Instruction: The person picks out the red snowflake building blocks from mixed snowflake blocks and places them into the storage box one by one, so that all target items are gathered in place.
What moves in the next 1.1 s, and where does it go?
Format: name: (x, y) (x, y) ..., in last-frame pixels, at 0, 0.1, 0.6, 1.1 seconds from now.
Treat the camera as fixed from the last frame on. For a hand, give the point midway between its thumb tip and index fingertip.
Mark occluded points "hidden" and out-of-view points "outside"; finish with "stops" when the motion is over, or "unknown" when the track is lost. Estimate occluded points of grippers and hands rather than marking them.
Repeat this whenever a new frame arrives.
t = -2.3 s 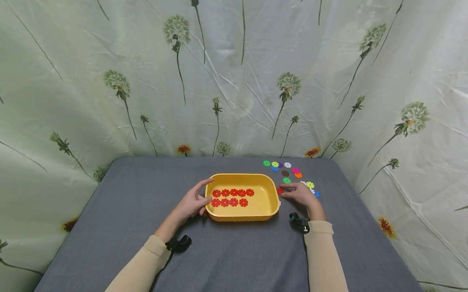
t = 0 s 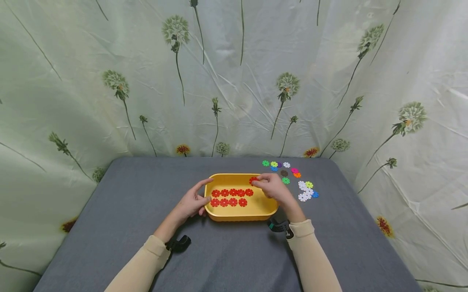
red snowflake block: (254, 180) (251, 182) (249, 194) (252, 201)
right hand: (251, 185) (249, 187) (248, 199) (253, 205)

